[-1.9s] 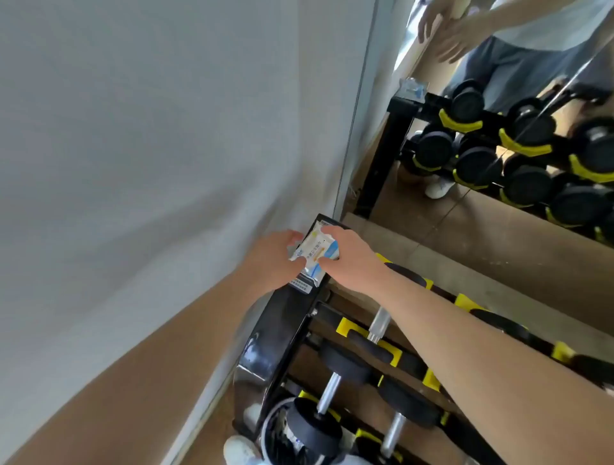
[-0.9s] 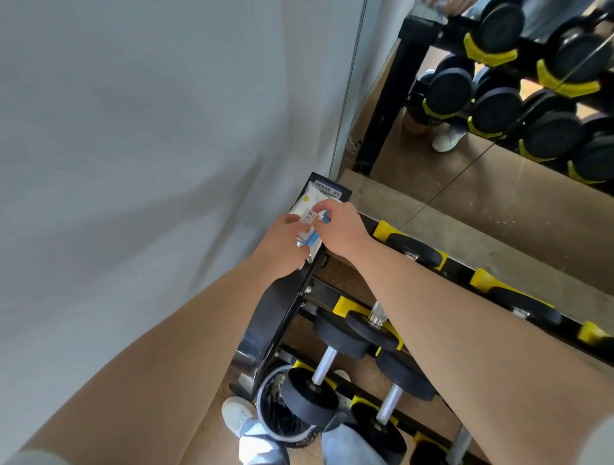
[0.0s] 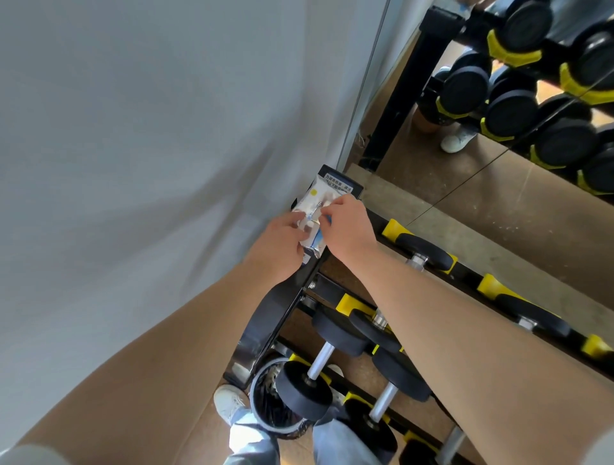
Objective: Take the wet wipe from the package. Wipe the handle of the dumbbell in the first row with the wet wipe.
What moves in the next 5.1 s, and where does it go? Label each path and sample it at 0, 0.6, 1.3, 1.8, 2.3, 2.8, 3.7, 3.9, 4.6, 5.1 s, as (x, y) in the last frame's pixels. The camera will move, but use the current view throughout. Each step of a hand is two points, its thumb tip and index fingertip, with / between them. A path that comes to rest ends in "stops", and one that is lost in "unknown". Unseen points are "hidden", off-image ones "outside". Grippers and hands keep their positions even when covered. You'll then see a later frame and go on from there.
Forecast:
white and blue wet wipe package: (315, 213) (312, 213) (312, 212) (312, 212) (319, 214) (329, 210) (327, 207) (328, 206) (320, 216) (320, 216)
white wet wipe: hidden hidden hidden hidden (335, 190) (357, 209) (366, 275) (367, 273) (361, 258) (357, 327)
left hand: (297, 239)/(307, 229) (292, 241)/(309, 229) (292, 243)/(311, 227) (292, 245)/(313, 223) (296, 243)/(312, 224) (307, 240)/(318, 219) (312, 248)/(328, 201) (313, 246)/(329, 198) (357, 255)/(354, 246) (352, 310)/(353, 305)
right hand: (325, 207)/(323, 203) (321, 203)/(324, 208) (321, 207)/(320, 213) (320, 203)/(323, 206) (345, 183)/(339, 185) (365, 172)/(360, 169) (338, 224)/(335, 202) (341, 225)/(334, 205) (363, 248)/(365, 228) (394, 302)/(387, 301)

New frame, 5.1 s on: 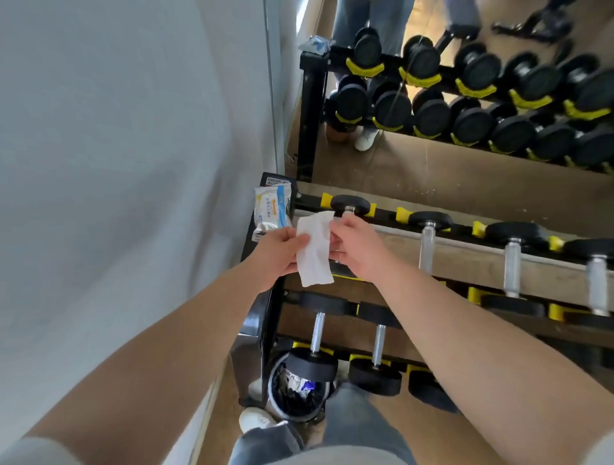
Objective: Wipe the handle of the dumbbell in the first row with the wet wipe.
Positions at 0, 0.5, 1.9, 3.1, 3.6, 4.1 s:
white wet wipe: (315, 248) (349, 274) (351, 246) (345, 250) (341, 254) (337, 254)
left hand: (307, 236)/(308, 237) (351, 258)/(351, 244) (337, 239)/(343, 235) (332, 238)/(338, 237) stops
right hand: (330, 223)/(327, 226) (359, 260)/(353, 250) (356, 253)/(355, 254) (350, 246)/(344, 244) (344, 249)/(336, 249) (343, 254)/(333, 253)

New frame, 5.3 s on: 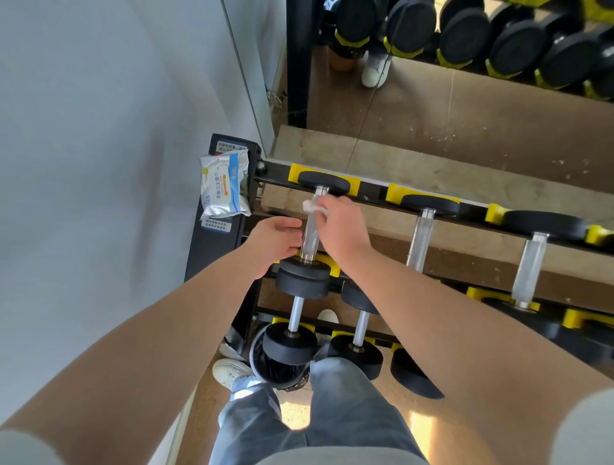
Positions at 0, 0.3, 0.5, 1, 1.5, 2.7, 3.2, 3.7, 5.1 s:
white wet wipe: (313, 207) (301, 227) (315, 202) (318, 226) (327, 221) (323, 241) (321, 241) (322, 244) (314, 239)
left hand: (302, 238)/(302, 225) (298, 236)/(297, 226) (295, 234)/(296, 223) (303, 236)/(302, 224) (316, 225)/(306, 224) (318, 238)/(306, 229) (315, 229)/(314, 228) (284, 214)/(284, 218) (287, 220)/(288, 221)
right hand: (320, 208)/(317, 202) (312, 222)/(309, 220) (323, 203)/(320, 200) (321, 221)/(322, 221) (321, 221)/(315, 211) (324, 247)/(316, 242) (323, 247)/(316, 240) (323, 248)/(316, 239) (318, 243)/(315, 239)

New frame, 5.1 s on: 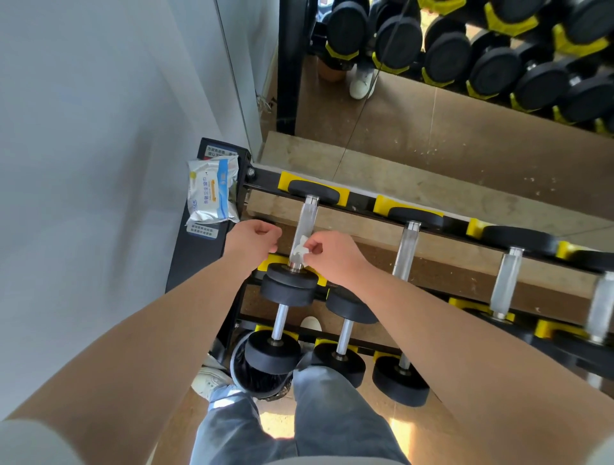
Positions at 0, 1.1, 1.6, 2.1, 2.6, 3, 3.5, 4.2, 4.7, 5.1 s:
white wet wipe: (302, 248) (286, 257) (282, 261) (290, 239) (304, 216) (291, 232) (291, 246) (295, 219) (290, 236) (290, 244)
left hand: (276, 228)/(277, 229) (274, 229)/(272, 222) (265, 231)/(269, 216) (288, 232)/(289, 226) (294, 212)/(296, 203) (288, 223)/(292, 220) (287, 242)/(292, 233) (296, 216)/(304, 212) (293, 230)/(302, 224) (293, 247)/(305, 239)
right hand: (306, 252)/(304, 248) (299, 249)/(290, 249) (294, 258)/(290, 259) (298, 243)/(295, 244) (318, 226)/(316, 215) (308, 231)/(301, 230) (320, 246)/(317, 234) (331, 242)/(324, 238) (331, 249)/(322, 246) (337, 249)/(330, 248)

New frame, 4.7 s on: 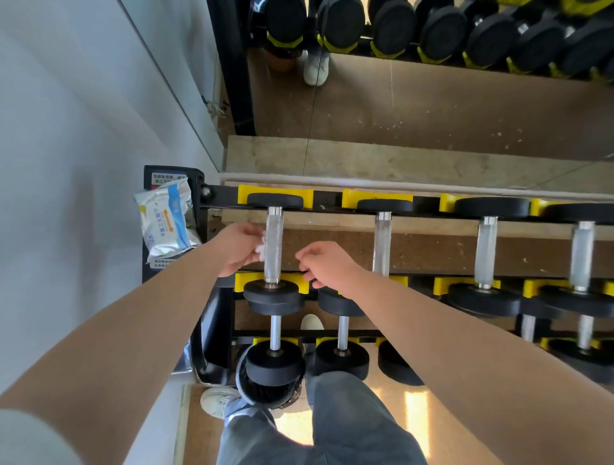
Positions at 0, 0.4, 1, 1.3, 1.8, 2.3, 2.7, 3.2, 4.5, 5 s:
white wet wipe: (261, 250) (263, 259) (262, 225) (262, 262) (263, 273) (271, 250) (272, 247) (292, 240) (286, 270) (286, 270)
left hand: (263, 243)/(271, 234) (265, 262)/(278, 250) (263, 232)/(271, 219) (261, 267)/(271, 261) (273, 285)/(270, 275) (281, 253)/(274, 249) (276, 247)/(274, 238) (272, 256)/(267, 243) (273, 256)/(267, 246) (270, 249)/(267, 246)
right hand: (305, 256)/(295, 255) (311, 255)/(305, 255) (312, 254)/(307, 256) (305, 259)/(300, 262) (297, 260)/(292, 265) (294, 246)/(283, 248) (272, 255)/(276, 248) (308, 237)/(295, 230) (287, 270)/(283, 276) (289, 274)/(287, 278)

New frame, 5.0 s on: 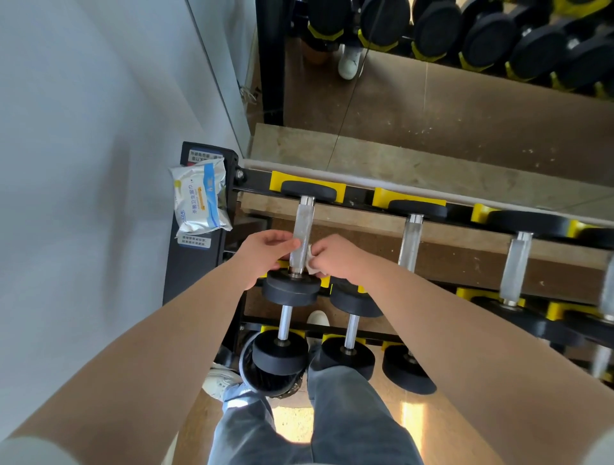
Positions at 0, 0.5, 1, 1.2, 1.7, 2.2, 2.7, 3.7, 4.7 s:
white wet wipe: (311, 262) (310, 264) (315, 250) (318, 218) (321, 215) (313, 223) (318, 221) (289, 255) (305, 264)
left hand: (298, 239)/(295, 235) (297, 239)/(294, 235) (284, 243)/(294, 237) (281, 242)/(291, 234) (287, 235)/(293, 231) (294, 235)/(293, 229) (299, 236)/(294, 231) (280, 273)/(291, 244) (300, 243)/(294, 239)
right hand: (313, 266)/(312, 269) (314, 266)/(312, 269) (307, 257)/(301, 249) (308, 220)/(307, 208) (316, 215)/(317, 206) (307, 212)/(309, 214) (313, 227)/(321, 209) (296, 250)/(290, 250) (310, 262)/(305, 266)

